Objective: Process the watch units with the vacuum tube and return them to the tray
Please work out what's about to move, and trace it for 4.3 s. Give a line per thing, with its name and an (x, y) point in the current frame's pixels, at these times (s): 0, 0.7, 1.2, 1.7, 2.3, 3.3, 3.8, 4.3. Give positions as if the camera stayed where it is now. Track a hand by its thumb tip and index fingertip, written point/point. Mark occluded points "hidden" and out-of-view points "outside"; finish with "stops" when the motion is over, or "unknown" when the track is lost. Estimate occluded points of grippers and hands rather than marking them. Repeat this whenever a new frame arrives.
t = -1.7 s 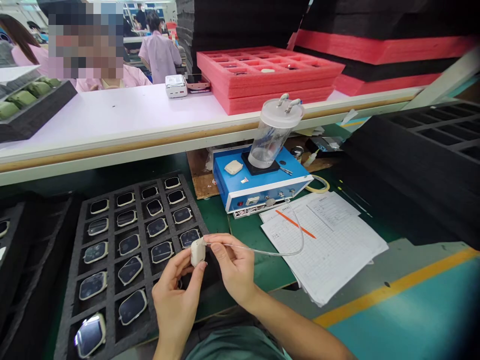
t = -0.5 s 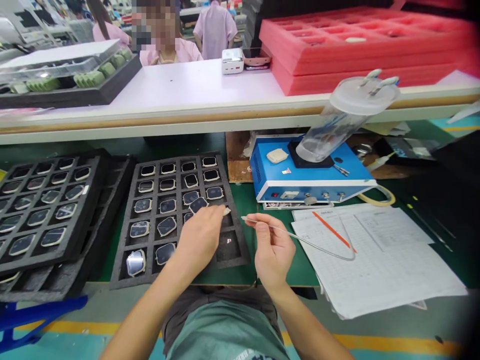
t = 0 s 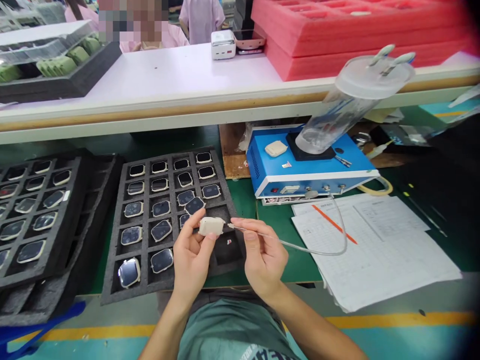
cream smartwatch body: (211, 226) (220, 227) (221, 227) (222, 224) stops
clear flexible vacuum tube: (329, 254) (320, 248) (320, 246) (335, 242) (349, 243) (341, 246) (339, 246) (343, 244)
left hand: (218, 230)/(206, 212) (223, 235)/(214, 232) stops

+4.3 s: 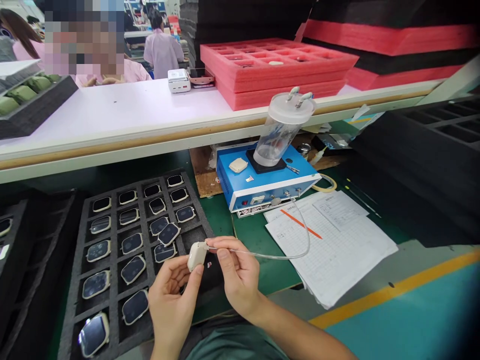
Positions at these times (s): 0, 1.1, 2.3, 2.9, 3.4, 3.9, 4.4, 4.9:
cream smartwatch body: (169, 234) (169, 234) (169, 234) (169, 234) (164, 239) (172, 259) (182, 276) (153, 277)
cream smartwatch body: (197, 256) (197, 256) (207, 270) (208, 274) (201, 276) stops
clear flexible vacuum tube: (295, 257) (295, 256) (268, 252) stops
left hand: (203, 265)/(193, 260) (203, 265)/(192, 261) (210, 280)/(209, 263) (204, 280)/(207, 265) (181, 248)/(183, 233) (176, 261)/(175, 246) (186, 278)/(184, 257) (157, 277)/(154, 265)
right hand: (221, 250)/(211, 248) (222, 249)/(211, 247) (219, 269)/(210, 278) (230, 255)/(225, 263) (229, 252)/(224, 261) (196, 259)/(185, 262) (197, 271)/(189, 280) (190, 242)/(186, 251)

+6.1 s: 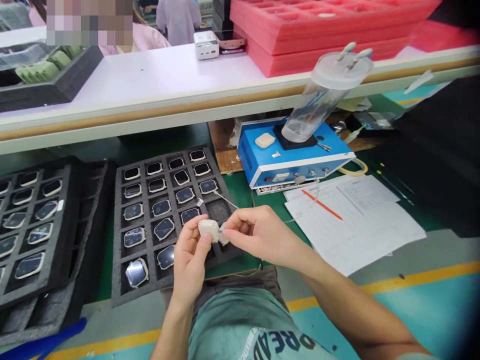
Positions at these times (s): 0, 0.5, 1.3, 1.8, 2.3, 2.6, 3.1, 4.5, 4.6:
cream smartwatch body: (209, 230) (208, 230) (192, 220) (195, 217) (208, 218) (212, 216) (213, 216) stops
clear flexible vacuum tube: (287, 221) (287, 221) (280, 216) (304, 236) (305, 226) (305, 224) stops
left hand: (209, 232)/(206, 218) (207, 230)/(204, 214) (191, 222)/(188, 211) (198, 222)/(192, 211) (212, 224)/(206, 211) (216, 226)/(210, 212) (217, 225)/(210, 213) stops
right hand: (224, 234)/(226, 240) (218, 231)/(220, 226) (292, 206)/(284, 213) (254, 209)/(247, 200) (236, 215)/(229, 216) (234, 215)/(226, 217) (235, 214)/(227, 218) (235, 212)/(227, 211) (235, 212)/(226, 211)

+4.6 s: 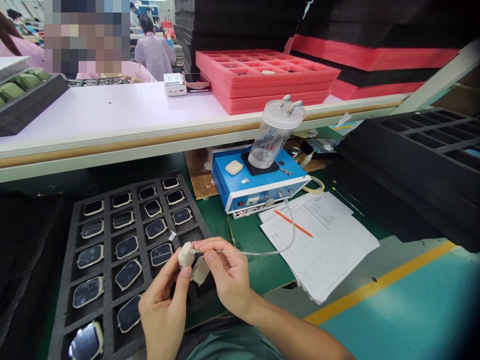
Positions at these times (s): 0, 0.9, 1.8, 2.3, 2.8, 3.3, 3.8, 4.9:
cream smartwatch body: (186, 254) (187, 255) (170, 258) (170, 278) (150, 280) (144, 293) (144, 293) (231, 263)
clear flexible vacuum tube: (279, 252) (279, 252) (266, 262) stops
orange plastic stick: (293, 223) (293, 223) (293, 223) (293, 226) (267, 237) (193, 270) (195, 269) (305, 229)
left hand: (190, 264)/(181, 250) (188, 264)/(181, 251) (168, 261)/(164, 246) (185, 273)/(166, 269) (132, 286)/(162, 262) (136, 277)/(159, 284) (137, 281)/(159, 284) (231, 269)/(233, 250)
right hand: (207, 252)/(198, 252) (207, 251)/(197, 252) (232, 294)/(218, 273) (298, 228)/(301, 235) unknown

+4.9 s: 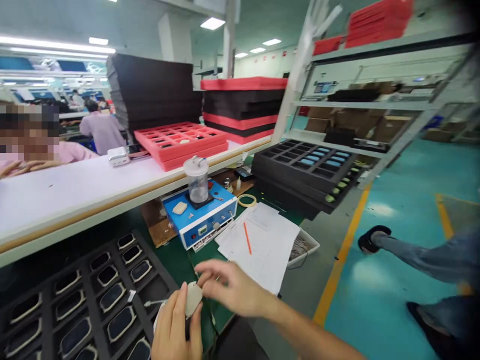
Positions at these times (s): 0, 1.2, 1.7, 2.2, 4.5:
cream smartwatch body: (173, 327) (173, 327) (173, 327) (173, 327) outside

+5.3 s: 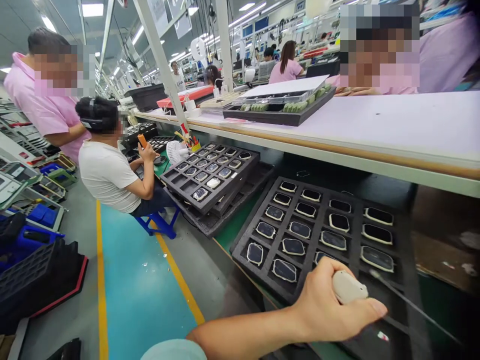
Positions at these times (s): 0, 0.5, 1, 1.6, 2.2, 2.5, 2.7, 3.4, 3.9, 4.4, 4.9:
cream smartwatch body: (349, 289) (389, 270) (380, 270) (381, 273) (383, 274) (384, 275) (386, 274) (389, 271) (386, 271) stops
clear flexible vacuum tube: (435, 324) hidden outside outside outside outside hidden hidden hidden hidden hidden
left hand: (410, 321)/(348, 283) (409, 281)/(375, 256) (393, 284)/(377, 258) (391, 286)/(379, 260) (393, 286)/(381, 261) (396, 288)/(382, 261) (398, 288)/(382, 262) (407, 286)/(381, 257) (401, 285)/(377, 257) (404, 288)/(383, 260) (400, 289)/(380, 262)

